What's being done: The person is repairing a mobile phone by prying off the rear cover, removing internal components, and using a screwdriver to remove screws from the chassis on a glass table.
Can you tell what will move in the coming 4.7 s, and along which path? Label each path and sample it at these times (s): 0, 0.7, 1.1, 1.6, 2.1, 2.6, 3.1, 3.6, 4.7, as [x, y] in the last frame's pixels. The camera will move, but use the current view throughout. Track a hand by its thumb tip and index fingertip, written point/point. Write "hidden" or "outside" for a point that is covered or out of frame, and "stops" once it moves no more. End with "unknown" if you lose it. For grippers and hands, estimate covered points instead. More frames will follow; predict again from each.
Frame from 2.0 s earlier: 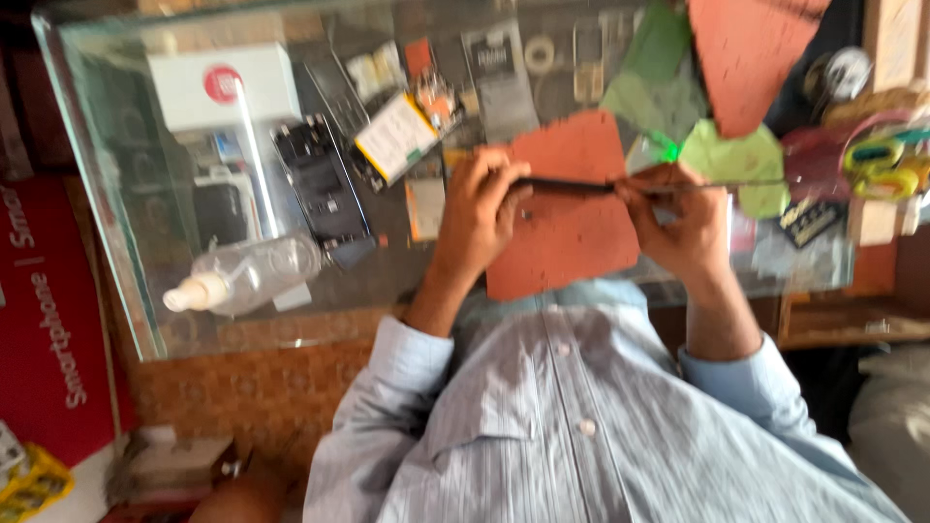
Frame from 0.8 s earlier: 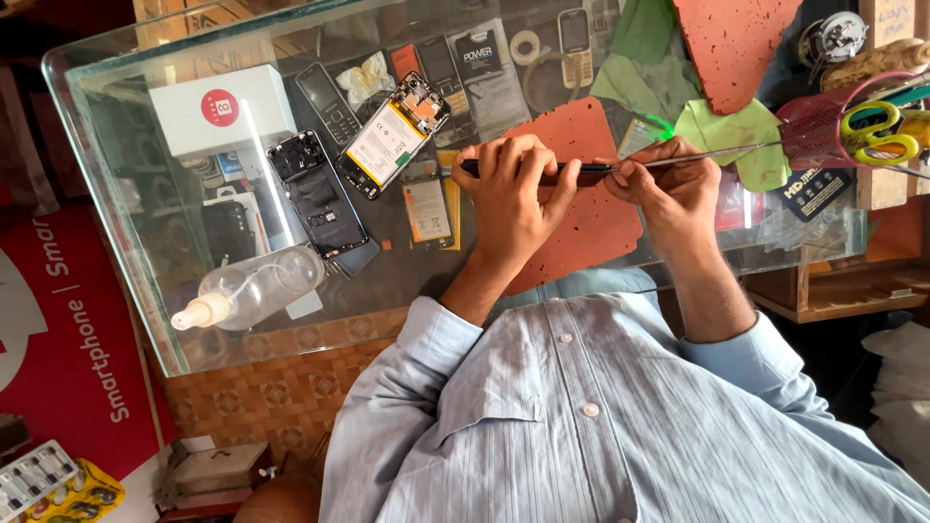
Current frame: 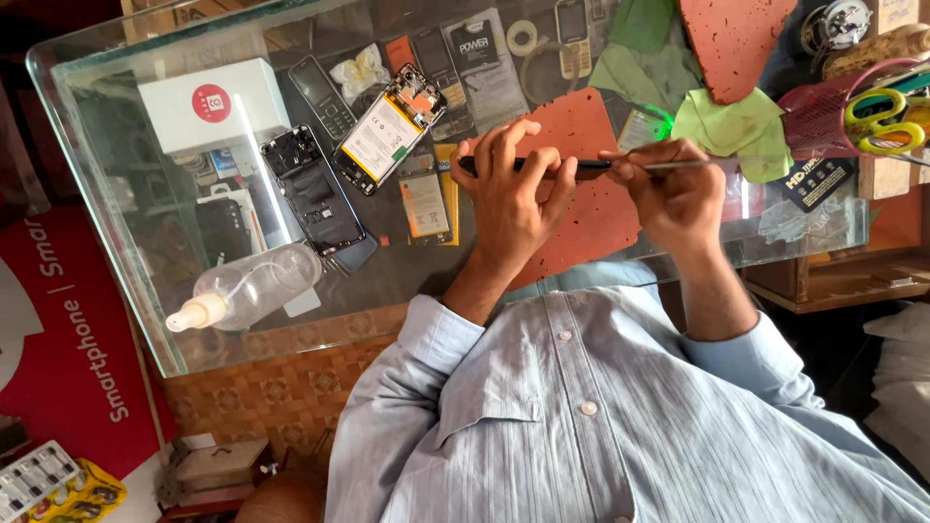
black smartphone body: [541, 166] [538, 163] [539, 161] [540, 160] [539, 161] [563, 156] [555, 149] [544, 134] [534, 116]
metal pry tool: [695, 163] [698, 152] [698, 153] [700, 160] [684, 166] [745, 170] [696, 163] [711, 140] [640, 158]
left hand: [572, 161]/[555, 165] [576, 161]/[557, 165] [593, 168]/[554, 173] [578, 161]/[557, 174] [580, 165]/[562, 172] [567, 169]/[551, 156] [607, 172]/[541, 138] [587, 138]/[562, 142] [570, 115]/[535, 114]
right hand: [626, 164]/[636, 160] [631, 160]/[639, 157] [634, 156]/[645, 161] [632, 162]/[640, 163] [611, 174]/[622, 173] [648, 154]/[653, 152] [606, 155]/[611, 145] [625, 142]/[632, 137] [567, 172]/[569, 171]

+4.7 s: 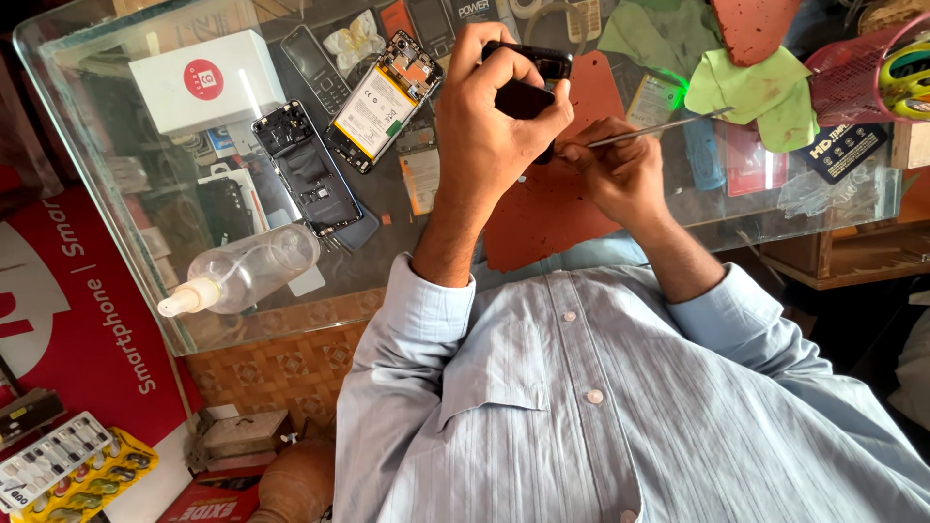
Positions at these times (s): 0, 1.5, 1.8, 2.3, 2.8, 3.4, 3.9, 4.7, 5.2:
black smartphone body: [529, 90] [580, 98] [598, 115] [595, 131] [570, 145] [563, 148] [563, 148] [563, 130] [554, 127]
grey phone rear cover: hidden [476, 145] [419, 166] [428, 196] [414, 148] stops
metal pry tool: [647, 131] [639, 59] [662, 98] [648, 133] [628, 123] [605, 131] [685, 73] [657, 76] [657, 76]
opened phone with yellow-edged battery: [384, 102] [384, 102] [384, 102] [384, 102] [345, 79] [340, 77] [339, 130] stops
dark empty phone housing: [307, 167] [307, 167] [307, 167] [307, 167] [307, 167] [280, 181] [282, 195] stops
left hand: [566, 87]/[527, 87] [475, 128]/[445, 76] [420, 149]/[390, 122] [441, 160]/[426, 107] [402, 102]/[375, 78] [370, 92]/[321, 58] [475, 139]/[422, 107] [539, 176]/[544, 117] [527, 180]/[498, 108]
right hand: [569, 148]/[572, 147] [601, 115]/[609, 118] [608, 147]/[627, 146] [608, 161]/[625, 160] [581, 173]/[597, 174] [600, 163]/[600, 174] [693, 115]/[710, 87] outside [713, 183]/[737, 183]

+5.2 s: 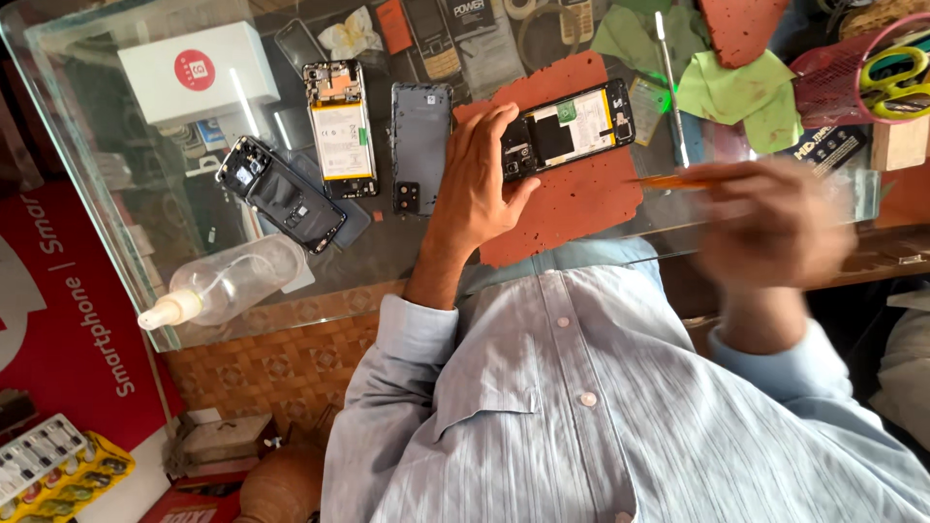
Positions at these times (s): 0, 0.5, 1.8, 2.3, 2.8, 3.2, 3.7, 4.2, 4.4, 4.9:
grey phone rear cover: [421, 148] [421, 148] [421, 148] [405, 119] [406, 119] [406, 119] [406, 119] [406, 119] [406, 119] [405, 109]
orange screwdriver: [683, 182] [582, 150] [535, 142] [537, 140] [548, 134] [574, 126] [611, 115] [592, 116] [555, 123] [545, 126]
left hand: [536, 182]/[512, 108] [527, 170]/[500, 117] [525, 166]/[495, 112] [499, 148]/[456, 102] [518, 170]/[517, 142] [530, 165]/[527, 159] [531, 156]/[524, 156] [527, 154]/[518, 139] [470, 139]/[461, 135] [420, 134]/[411, 121]
right hand: [725, 191]/[749, 192] [573, 165]/[608, 148] [539, 161]/[546, 135] [540, 156]/[553, 128] [542, 158]/[560, 124] [575, 138]/[608, 101] [598, 131]/[645, 92] [581, 132]/[625, 90] [548, 136]/[582, 98] [541, 138]/[558, 110]

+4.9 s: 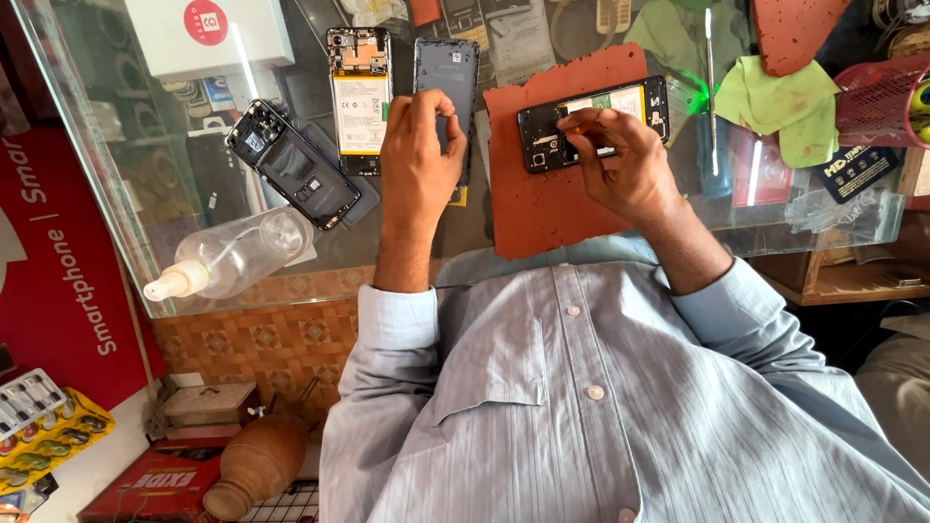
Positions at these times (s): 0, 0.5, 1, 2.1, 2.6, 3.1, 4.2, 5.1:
grey phone rear cover: [445, 96] [445, 101] [432, 150] [421, 219] [424, 219] [438, 214] [454, 156] [454, 156]
orange screwdriver: [584, 125] [579, 127] [576, 113] [561, 118] [563, 124] [596, 102] [667, 117] [682, 121]
left hand: [448, 120]/[442, 106] [465, 141]/[439, 90] [431, 204]/[441, 152] [486, 234]/[463, 232] [427, 243]/[416, 213] [425, 234]/[437, 217] [441, 178]/[438, 159] [550, 128]/[546, 125]
right hand: [576, 136]/[603, 110] [570, 141]/[585, 119] [558, 126]/[579, 91] [563, 127]/[566, 100] [562, 134]/[575, 104] [592, 112]/[632, 72] [654, 133]/[718, 83] [668, 134]/[736, 90]

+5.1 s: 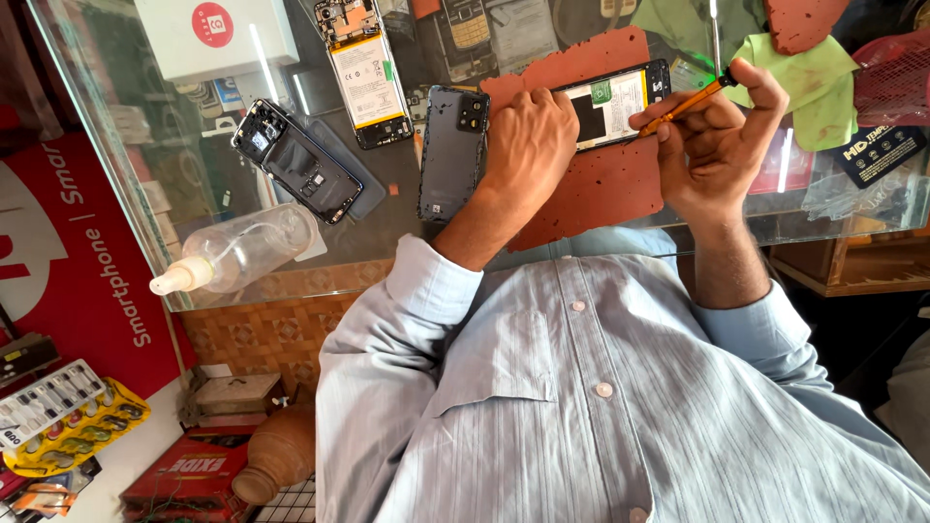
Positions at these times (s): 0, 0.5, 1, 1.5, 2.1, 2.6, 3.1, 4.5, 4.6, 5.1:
black smartphone body: [599, 109] [596, 110] [570, 116] [570, 116] [570, 116] [582, 110] [573, 117] [587, 117] stops
orange screwdriver: [680, 108] [655, 93] [580, 71] [558, 86] [567, 76] [570, 78] [591, 64] [625, 52] [624, 53] [611, 44]
left hand: [548, 119]/[543, 116] [547, 116]/[540, 109] [440, 152]/[424, 140] [438, 162]/[432, 148] [452, 177]/[459, 158] [556, 176]/[546, 123] [553, 173]/[543, 126] [546, 96]/[543, 75] [543, 94]/[543, 70] [541, 112]/[536, 106]
right hand: [667, 122]/[735, 73] [640, 108]/[704, 61] [570, 86]/[607, 49] [547, 93]/[564, 70] [551, 95]/[579, 57] [558, 89]/[580, 50] [583, 80]/[619, 45] [609, 67]/[669, 23] [608, 67]/[669, 22] [593, 65]/[654, 17]

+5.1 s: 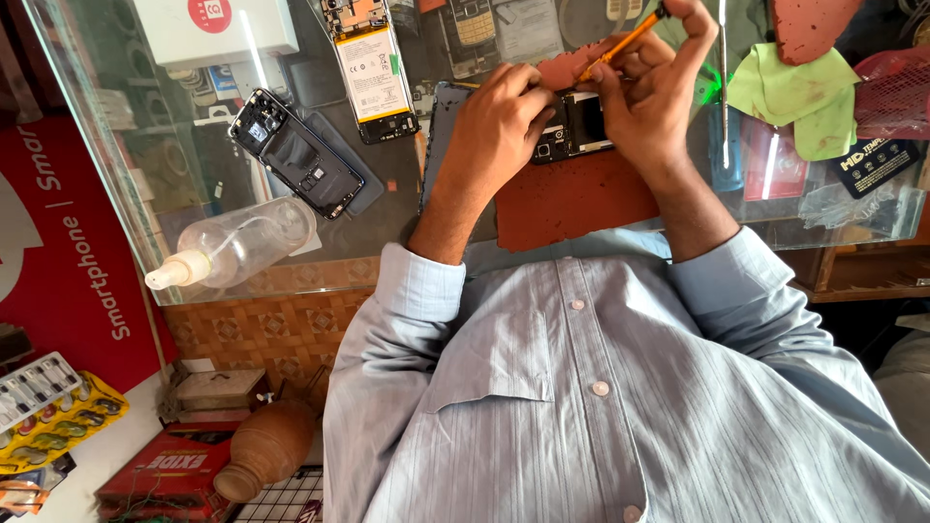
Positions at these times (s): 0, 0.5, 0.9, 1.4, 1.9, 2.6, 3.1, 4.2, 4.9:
orange screwdriver: [622, 45] [623, 42] [611, 35] [607, 36] [627, 46] [556, 112] [531, 114] [550, 110] [567, 170]
left hand: [549, 112]/[544, 105] [540, 115]/[543, 105] [542, 114]/[544, 99] [551, 108]/[548, 96] [522, 92]/[512, 84] [439, 153]/[431, 150] [426, 169]/[427, 147] [534, 162]/[527, 131] [527, 140]/[523, 132]
right hand: [603, 66]/[666, 20] [601, 60]/[669, 16] [597, 49]/outside [602, 44]/outside [598, 63]/[676, 15] [548, 126]/[573, 97] [532, 133]/[535, 117] [540, 128]/[549, 91] [556, 179]/[568, 155]

